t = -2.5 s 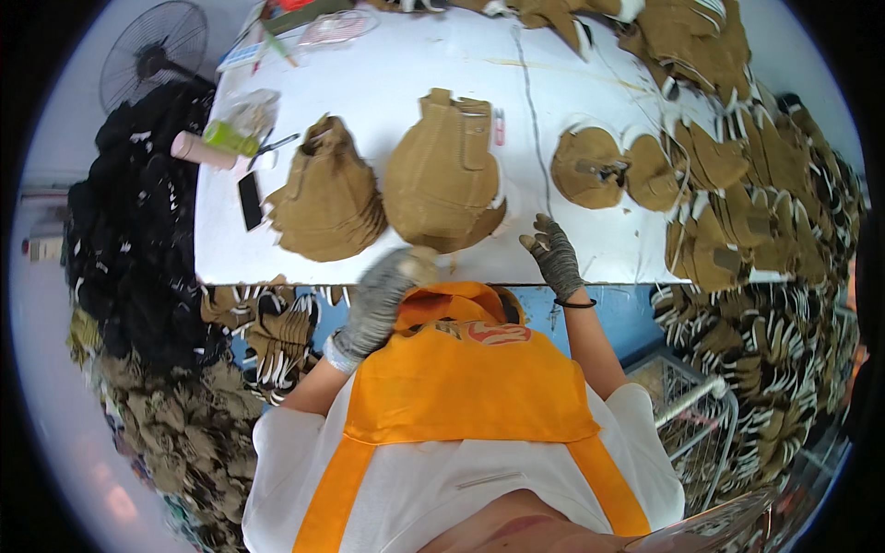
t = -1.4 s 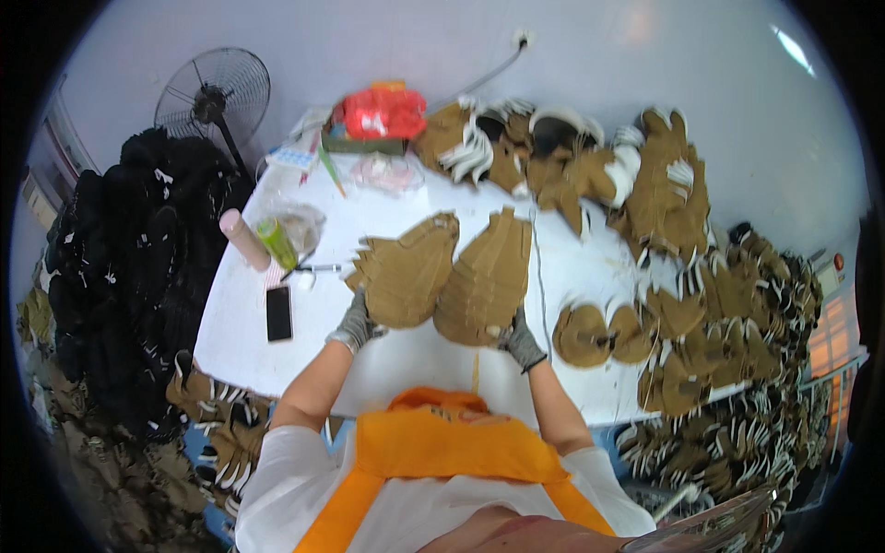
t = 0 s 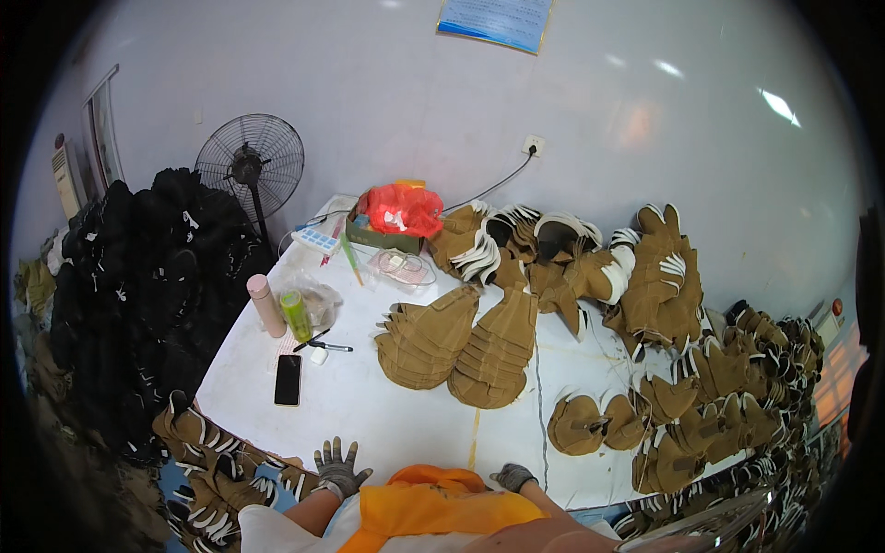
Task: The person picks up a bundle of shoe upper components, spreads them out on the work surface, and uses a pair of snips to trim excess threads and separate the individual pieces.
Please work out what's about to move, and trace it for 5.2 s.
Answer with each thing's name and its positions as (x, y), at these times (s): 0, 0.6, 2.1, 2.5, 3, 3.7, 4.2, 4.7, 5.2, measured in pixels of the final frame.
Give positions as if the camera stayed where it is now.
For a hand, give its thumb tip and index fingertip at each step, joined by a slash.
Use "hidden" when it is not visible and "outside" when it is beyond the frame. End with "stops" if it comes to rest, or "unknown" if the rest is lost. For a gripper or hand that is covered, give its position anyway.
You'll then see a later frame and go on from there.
single brown boot upper: hidden hidden (493, 268) (481, 338) (499, 385) (479, 441) (464, 429) (458, 408) (443, 438)
right hand: (490, 477)/(502, 475) (492, 479)/(500, 481) (528, 278)/(535, 268) (524, 367)/(558, 338) (504, 425)/(508, 419) (525, 418)/(532, 411) (522, 412)/(523, 398) (488, 447)/(493, 435) (506, 423)/(501, 417)

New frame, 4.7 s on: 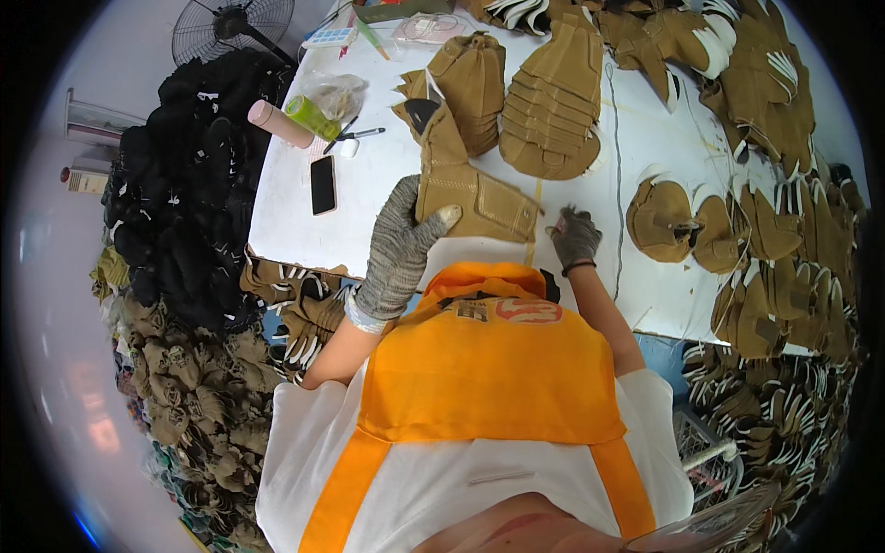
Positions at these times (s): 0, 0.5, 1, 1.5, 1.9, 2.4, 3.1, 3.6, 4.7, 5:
single brown boot upper: (463, 187) (456, 229) (463, 244) (472, 261) (472, 261) (473, 260) (432, 204) (418, 200) (414, 223) (416, 225)
pink thread snips: (591, 179) (570, 186) (483, 238) (477, 248) (484, 243) (483, 243) (546, 203) (565, 192) (485, 227) (490, 215)
left hand: (452, 211)/(447, 187) (452, 247)/(450, 222) (457, 274)/(460, 243) (467, 283)/(471, 254) (465, 279)/(468, 252) (465, 276)/(469, 253) (422, 225)/(416, 196) (400, 216)/(400, 195) (405, 230)/(428, 213) (415, 244)/(427, 219)
right hand: (555, 232)/(561, 217) (557, 206)/(553, 197) (487, 253)/(496, 232) (489, 260)/(496, 241) (489, 262)/(497, 240) (487, 262)/(496, 242) (538, 217)/(533, 211) (523, 192)/(531, 176) (489, 221)/(483, 206) (475, 225)/(485, 207)

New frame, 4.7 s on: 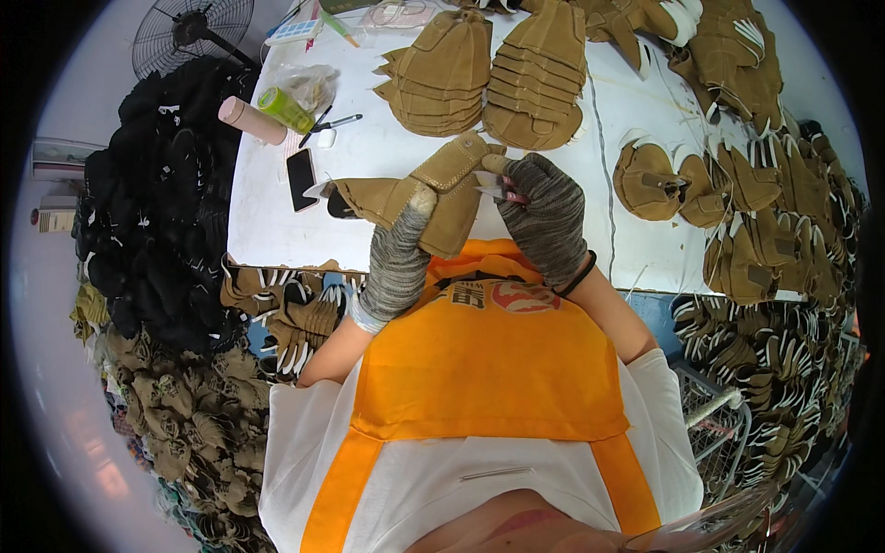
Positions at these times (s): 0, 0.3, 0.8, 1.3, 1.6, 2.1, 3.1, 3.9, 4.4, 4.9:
single brown boot upper: (426, 194) (426, 196) (426, 206) (464, 217) (470, 250) (467, 252) (466, 263) (457, 209) (457, 223) (467, 246)
pink thread snips: (501, 191) (504, 179) (523, 179) (536, 186) (538, 194) (497, 204) (527, 185) (549, 206) (498, 189) (508, 170)
left hand: (420, 200)/(436, 183) (430, 215)/(435, 190) (411, 199)/(417, 185) (475, 241)/(460, 161) (476, 232)/(458, 204) (478, 232)/(460, 217) (472, 243)/(454, 223) (422, 192)/(419, 179) (434, 210)/(426, 200) (444, 232)/(435, 190)
right hand: (503, 185)/(498, 169) (489, 190)/(499, 171) (496, 192)/(505, 173) (510, 203)/(500, 204) (521, 204)/(522, 192) (512, 219)/(502, 188) (533, 199)/(518, 181) (508, 205)/(512, 179) (493, 213)/(493, 196) (498, 185)/(491, 186)

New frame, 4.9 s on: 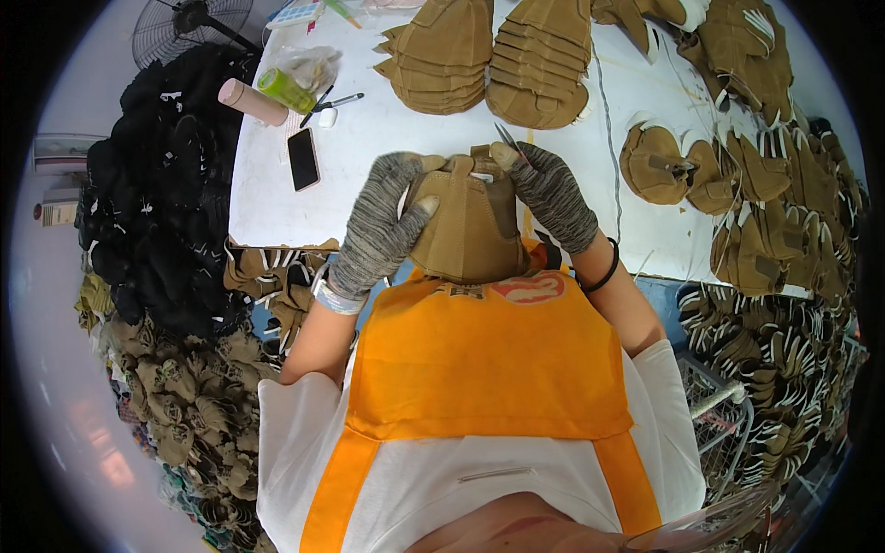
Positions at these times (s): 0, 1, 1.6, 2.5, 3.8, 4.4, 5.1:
single brown boot upper: (466, 221) (459, 231) (464, 224) (464, 236) (466, 237) (470, 232) (468, 178)
pink thread snips: (510, 144) (488, 214) (515, 185) (500, 202) (478, 195) (590, 194) (600, 193)
left hand: (441, 205)/(433, 162) (453, 223)/(447, 193) (455, 217)/(446, 187) (461, 220)/(455, 196) (444, 177)/(477, 178) (424, 175)/(458, 172) (412, 180)/(410, 159)
right hand: (499, 158)/(493, 161) (500, 204)/(482, 187) (499, 192)/(498, 162) (476, 209)/(473, 181) (502, 209)/(501, 190) (589, 191)/(593, 189) (559, 170)/(526, 182)

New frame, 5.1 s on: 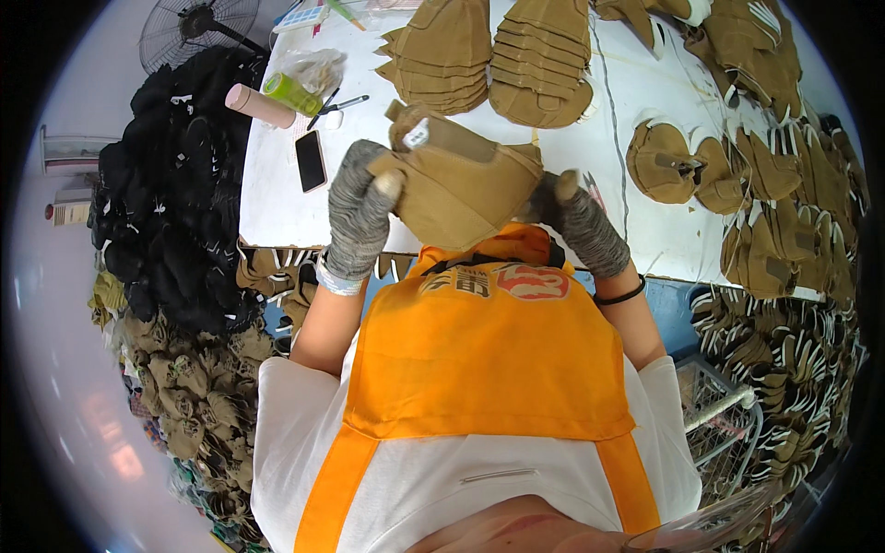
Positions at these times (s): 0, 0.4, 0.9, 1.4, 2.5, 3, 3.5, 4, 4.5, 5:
single brown boot upper: (460, 180) (497, 152) (483, 136) (471, 112) (487, 96) (490, 128) (495, 144) (523, 143) (499, 226) (512, 260)
pink thread snips: (593, 188) (593, 188) (593, 188) (593, 188) (593, 188) (593, 188) (588, 187) (607, 149) (562, 150) (554, 184)
left hand: (402, 183)/(401, 162) (435, 194)/(441, 176) (464, 185)/(474, 171) (488, 190)/(483, 161) (519, 186)/(516, 158) (489, 186)/(490, 156) (472, 214)/(463, 160) (482, 177)/(503, 172) (487, 255)/(509, 130) (494, 282)/(463, 227)
right hand: (553, 170)/(522, 182) (516, 196)/(506, 168) (523, 168)/(560, 134) (523, 170)/(537, 140) (532, 153)/(544, 137) (616, 149)/(609, 133) (586, 193)/(594, 189) (575, 134)/(579, 116) (547, 166)/(524, 156) (534, 190)/(522, 196)

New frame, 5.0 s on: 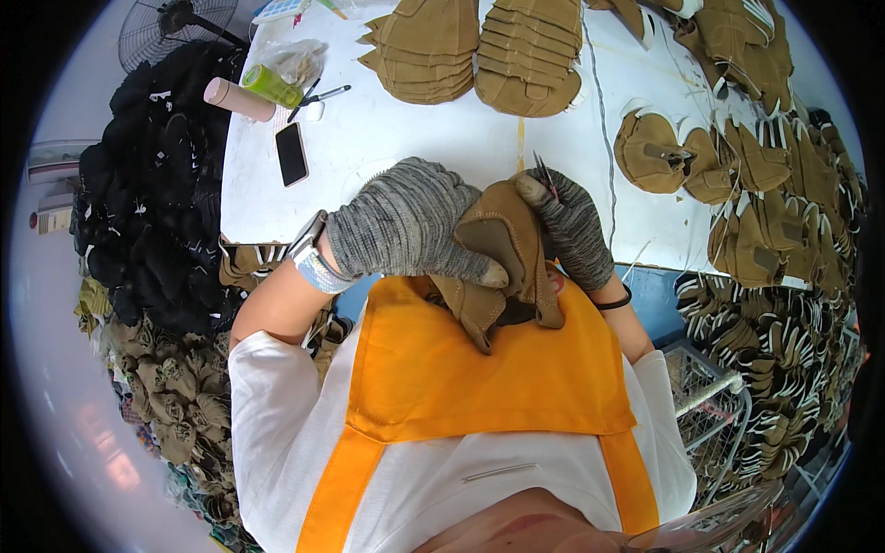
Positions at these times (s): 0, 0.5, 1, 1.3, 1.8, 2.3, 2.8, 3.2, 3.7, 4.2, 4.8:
single brown boot upper: (505, 256) (495, 277) (495, 290) (495, 290) (489, 226) (478, 197) (486, 194) (489, 202) (488, 211) (486, 228) (479, 232)
pink thread snips: (546, 177) (522, 225) (490, 237) (489, 232) (575, 165) (571, 148) (535, 121) (489, 125) (494, 130) (469, 134) (579, 191)
left hand: (487, 280)/(453, 222) (478, 264)/(442, 244) (483, 274)/(460, 253) (480, 275)/(457, 252) (451, 211)/(439, 106) (429, 91)/(436, 90) (440, 114)/(437, 97) (449, 110)/(447, 85) (454, 108)/(456, 86) (448, 120)/(452, 91) (455, 136)/(465, 127)
right hand: (526, 183)/(513, 189) (518, 239)/(508, 190) (517, 247)/(491, 221) (510, 250)/(492, 225) (538, 192)/(532, 183) (530, 167)/(526, 156) (532, 141)/(536, 111) (515, 143)/(505, 114) (514, 146)/(508, 123) (501, 143)/(489, 120) (580, 201)/(586, 188)

